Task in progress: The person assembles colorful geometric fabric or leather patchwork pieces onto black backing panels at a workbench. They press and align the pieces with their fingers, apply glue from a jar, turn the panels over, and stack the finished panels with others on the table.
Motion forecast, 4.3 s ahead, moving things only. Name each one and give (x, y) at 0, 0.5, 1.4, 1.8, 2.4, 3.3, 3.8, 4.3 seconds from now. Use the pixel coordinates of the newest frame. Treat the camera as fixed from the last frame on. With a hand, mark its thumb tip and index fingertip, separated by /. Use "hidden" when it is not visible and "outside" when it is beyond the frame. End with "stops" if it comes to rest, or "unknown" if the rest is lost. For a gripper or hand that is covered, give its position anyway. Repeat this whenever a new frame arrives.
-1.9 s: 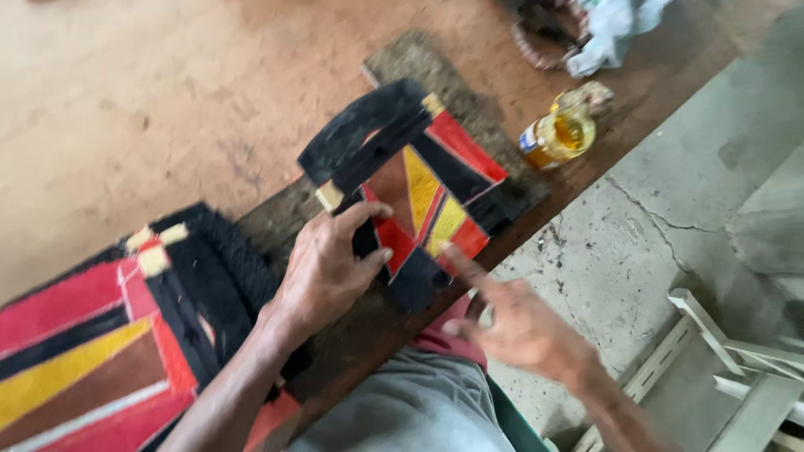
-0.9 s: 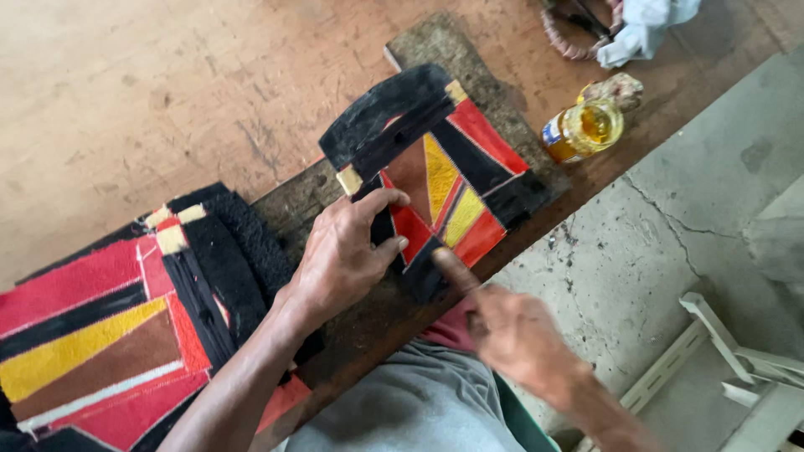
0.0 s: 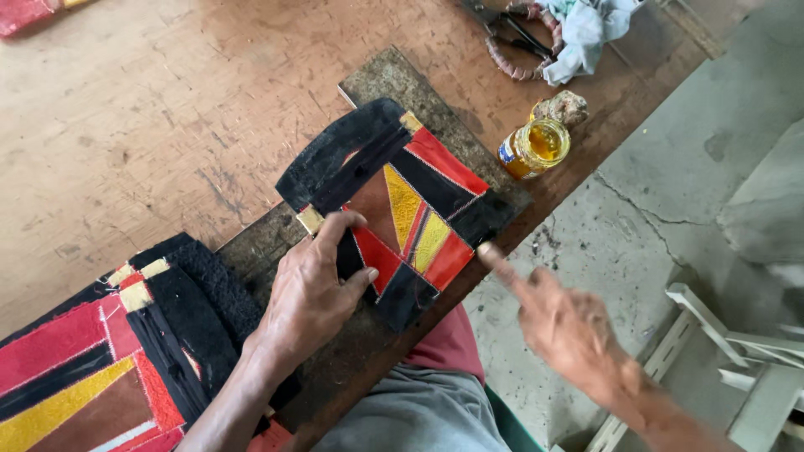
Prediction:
patchwork panel with red and yellow triangles: (391, 213) (387, 219) (368, 199) (381, 203) (393, 219) stops
left hand: (373, 273)/(357, 217) (339, 215)/(306, 169) (307, 200)/(268, 148) (331, 233)/(279, 143) (355, 273)/(335, 203) stops
right hand: (541, 286)/(498, 236) (494, 323)/(459, 273) (545, 201)/(534, 155) (551, 186)/(544, 140) (533, 330)/(528, 230) (445, 383)/(426, 306) (436, 371)/(402, 310) (454, 347)/(433, 269)

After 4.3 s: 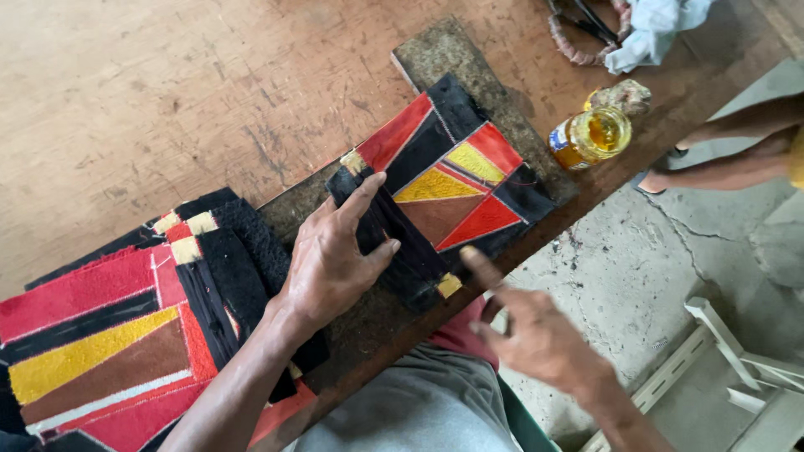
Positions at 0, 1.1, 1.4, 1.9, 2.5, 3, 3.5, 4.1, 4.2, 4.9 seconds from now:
left hand: (393, 246)/(378, 171) (392, 246)/(377, 170) (394, 247)/(379, 170) (391, 249)/(374, 170) (388, 248)/(372, 172) (387, 244)/(369, 169) (386, 244)/(370, 167) (387, 242)/(367, 171) (388, 231)/(371, 178) (399, 159)/(384, 102)
right hand: (478, 330)/(465, 250) (465, 335)/(449, 260) (490, 324)/(480, 266) (530, 294)/(501, 239) (539, 276)/(498, 232) (517, 295)/(476, 258) (579, 246)/(562, 184) (466, 348)/(471, 286) (467, 335)/(474, 276) (611, 206)/(623, 141)

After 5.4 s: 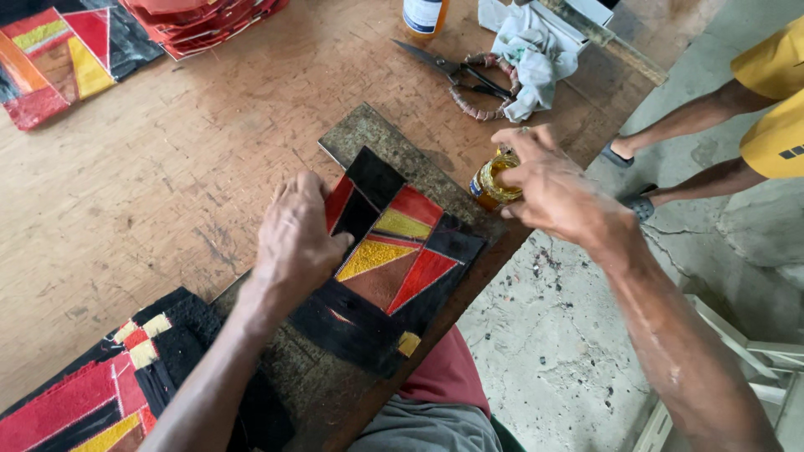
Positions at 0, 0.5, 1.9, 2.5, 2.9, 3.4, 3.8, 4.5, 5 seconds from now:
patchwork panel with red and yellow triangles: (379, 264) (357, 242) (365, 241) (364, 247) (359, 244) outside outside outside outside
patchwork panel with crimson, yellow and white stripes: (98, 424) (98, 424) (98, 424) (98, 424) (98, 424) (98, 424) (98, 424) (98, 424) outside
left hand: (347, 237)/(321, 201) (339, 262)/(333, 245) (263, 238)/(295, 243) (307, 220)/(278, 183) (322, 204)/(338, 170) outside outside outside (199, 359)/(178, 321)
right hand: (513, 213)/(505, 188) (601, 224)/(625, 179) (577, 351)/(528, 250) (578, 354)/(515, 271) (569, 354)/(499, 264) (488, 263)/(441, 225) (431, 251)/(401, 215) (328, 283)/(286, 226) (286, 319)/(254, 225)

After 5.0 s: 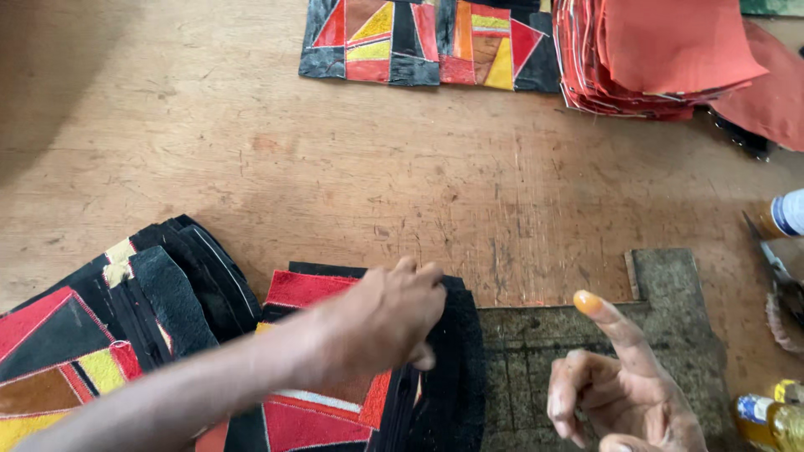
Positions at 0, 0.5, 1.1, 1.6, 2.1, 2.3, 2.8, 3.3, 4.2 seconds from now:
patchwork panel with red and yellow triangles: (373, 28) (373, 28) (359, 18) (377, 43) stops
patchwork panel with crimson, yellow and white stripes: (345, 383) (374, 386) (410, 329) (443, 323) (615, 373) (641, 391) (669, 408) (679, 412) (660, 405)
left hand: (428, 342)/(430, 298) (471, 367)/(472, 332) (430, 91)/(410, 55) (469, 113)/(442, 110) (547, 310)/(567, 264) (586, 324)/(615, 281) (604, 332)/(641, 288) (607, 334)/(648, 295) (598, 325)/(625, 312)
right hand: (617, 436)/(580, 299) (499, 379)/(572, 267) (526, 326)/(600, 244) (572, 337)/(674, 258) outside outside outside outside outside

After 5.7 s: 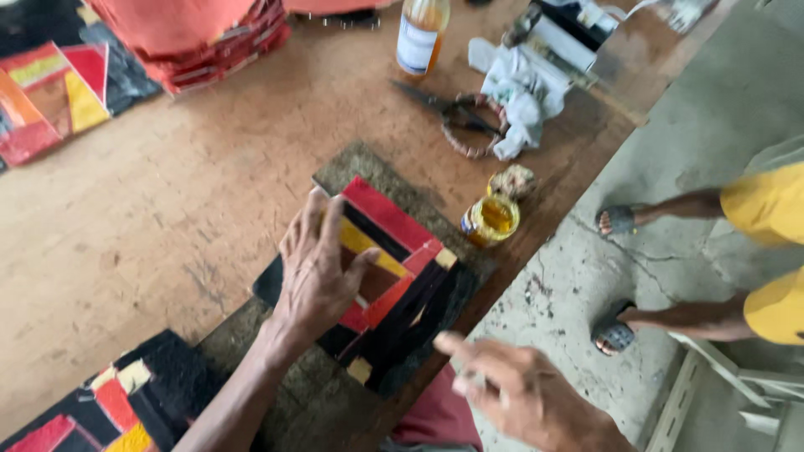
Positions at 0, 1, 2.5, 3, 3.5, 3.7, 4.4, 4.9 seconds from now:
patchwork panel with crimson, yellow and white stripes: (374, 279) (334, 282) outside outside outside (154, 356) (360, 274) (361, 271)
small open glass jar of amber glue: (490, 220) (505, 206) (76, 333) (65, 335) (249, 265) (352, 223) (484, 201) (480, 208)
left hand: (371, 255)/(334, 199) (308, 246)/(290, 198) outside outside outside (79, 295)/(93, 240) (337, 228)/(325, 201) (343, 256)/(324, 189)
right hand: (466, 378)/(456, 346) (478, 222)/(544, 163) (99, 359)/(23, 257) (80, 368)/(18, 253) (250, 295)/(250, 186) (345, 254)/(377, 152) (465, 222)/(515, 163) (508, 264)/(496, 209)

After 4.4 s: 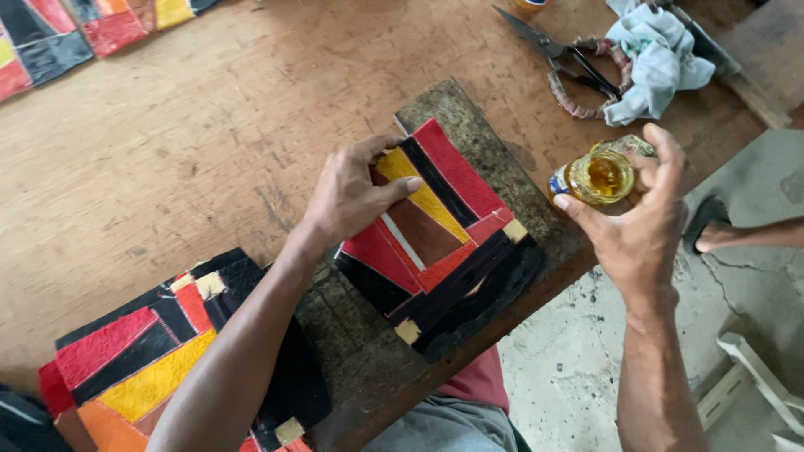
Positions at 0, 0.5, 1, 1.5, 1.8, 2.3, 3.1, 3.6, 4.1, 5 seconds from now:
left hand: (415, 183)/(405, 149) (416, 215)/(409, 135) stops
right hand: (560, 200)/(649, 140) (603, 259)/(609, 193) (595, 246)/(593, 190) (651, 321)/(680, 232) (557, 336)/(542, 258) (495, 400)/(478, 313) (477, 395)/(436, 340) (495, 387)/(462, 333) (489, 410)/(455, 334) (566, 313)/(536, 248)

